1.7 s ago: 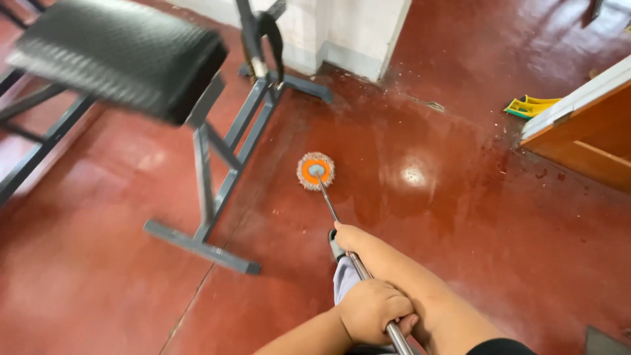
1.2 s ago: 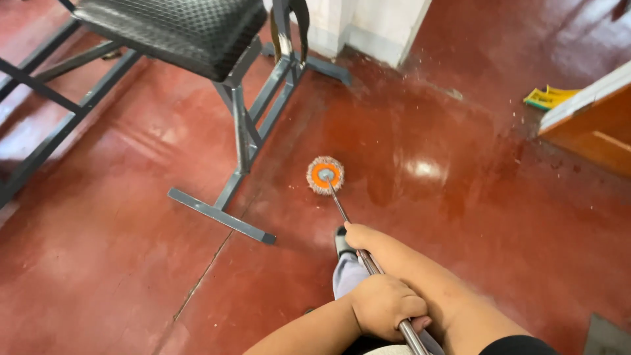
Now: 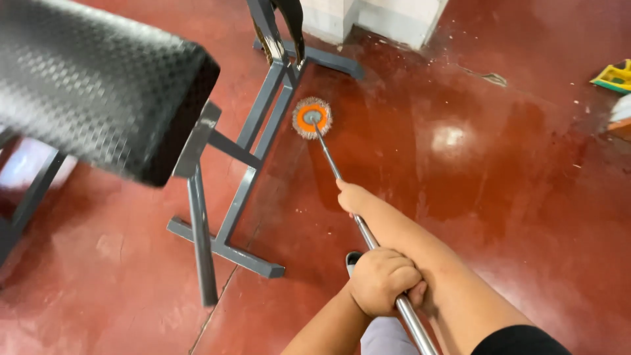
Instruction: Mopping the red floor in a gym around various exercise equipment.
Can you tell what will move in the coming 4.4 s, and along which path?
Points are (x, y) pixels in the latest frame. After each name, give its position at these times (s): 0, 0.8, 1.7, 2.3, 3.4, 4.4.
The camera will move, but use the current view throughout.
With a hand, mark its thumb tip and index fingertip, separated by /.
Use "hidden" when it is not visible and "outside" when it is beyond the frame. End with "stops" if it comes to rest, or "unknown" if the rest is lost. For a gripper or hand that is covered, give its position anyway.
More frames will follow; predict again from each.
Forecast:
spin mop with round orange head and metal handle: (313, 118) outside (254, 163) (278, 310) (230, 292) outside
left hand: (425, 289)/(414, 290) outside (362, 317)/(352, 323) outside outside outside
right hand: (346, 203)/(337, 187) outside/(339, 342) (315, 226)/(303, 210) (336, 337)/(325, 312) (311, 320)/(307, 313) outside

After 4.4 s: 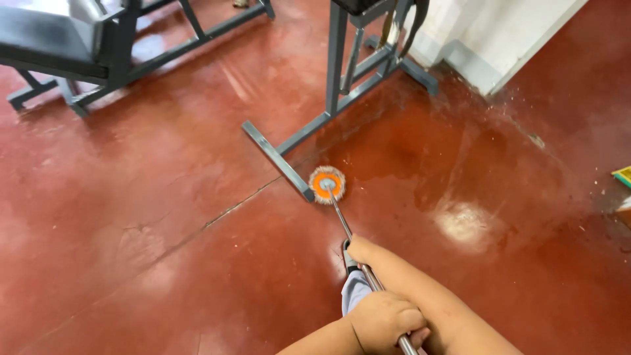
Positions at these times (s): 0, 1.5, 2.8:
spin mop with round orange head and metal handle: (327, 185) (355, 162) (399, 115)
left hand: (424, 329)/(412, 327) (460, 250)/(454, 253) (525, 175)/(519, 185)
right hand: (353, 246)/(351, 246) (406, 233)/(395, 211) (541, 222)/(544, 223)

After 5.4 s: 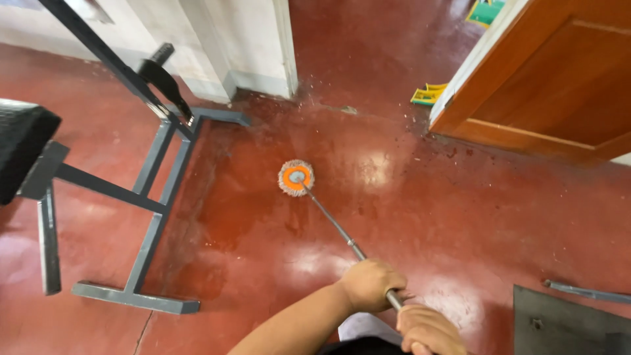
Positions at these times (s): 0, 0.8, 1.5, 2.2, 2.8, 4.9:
spin mop with round orange head and metal handle: (297, 178) (357, 103) (351, 310) outside outside outside
left hand: (406, 295)/(391, 291) (438, 216)/(436, 212) outside outside outside outside
right hand: (407, 344)/(406, 348) (454, 231)/(450, 238) outside outside unknown

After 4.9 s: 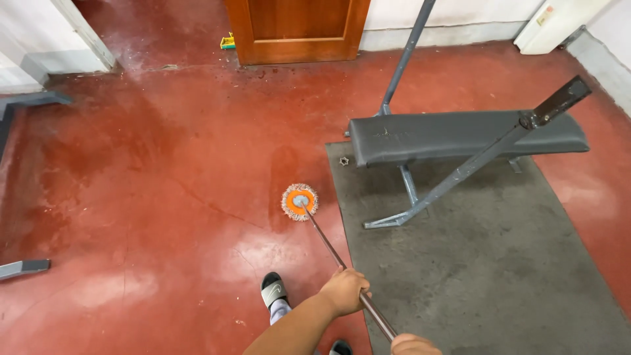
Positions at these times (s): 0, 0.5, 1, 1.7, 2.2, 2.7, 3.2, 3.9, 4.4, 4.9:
spin mop with round orange head and metal handle: (300, 202) (286, 162) (258, 104) (265, 33) (261, 28) (228, 74) (165, 112) (162, 143) (288, 215) (373, 291)
left hand: (365, 298)/(357, 299) (343, 250)/(336, 251) (304, 184)/(301, 182) (318, 100)/(314, 102) (311, 96)/(307, 98) (290, 144)/(285, 146) (241, 182)/(237, 179) (247, 214)/(243, 212) (356, 300)/(354, 300) outside

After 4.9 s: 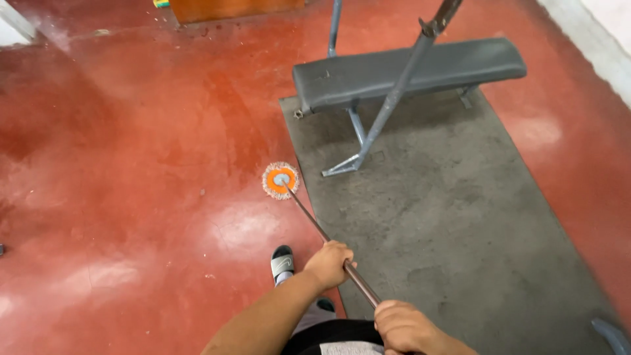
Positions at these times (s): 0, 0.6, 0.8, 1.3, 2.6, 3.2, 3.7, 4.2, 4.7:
spin mop with round orange head and metal handle: (281, 180) (262, 78) (256, 42) (256, 38) outside (296, 179) (302, 89) (306, 143) outside
left hand: (353, 266)/(344, 267) (323, 173)/(323, 170) (309, 135)/(313, 135) (309, 135)/(309, 132) outside (375, 284)/(362, 287) (354, 180)/(351, 180) (363, 240)/(355, 244) outside
right hand: (379, 354)/(397, 352) (332, 170)/(343, 180) (316, 107)/(325, 121) (311, 108)/(319, 119) outside (391, 348)/(398, 353) (370, 186)/(373, 198) (376, 285)/(383, 288) outside

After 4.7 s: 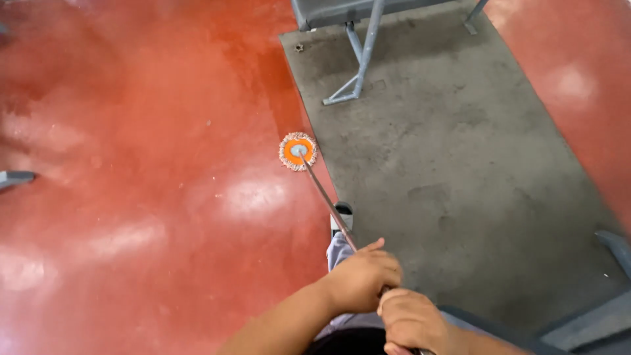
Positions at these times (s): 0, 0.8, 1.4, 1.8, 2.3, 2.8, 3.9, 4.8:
spin mop with round orange head and metal handle: (299, 152) (277, 43) outside outside outside outside outside outside
left hand: (384, 294)/(388, 292) (362, 120)/(353, 124) outside outside outside outside outside outside
right hand: (381, 346)/(395, 344) (324, 134)/(327, 141) (290, 47)/(293, 50) outside/(259, 1) outside outside outside outside

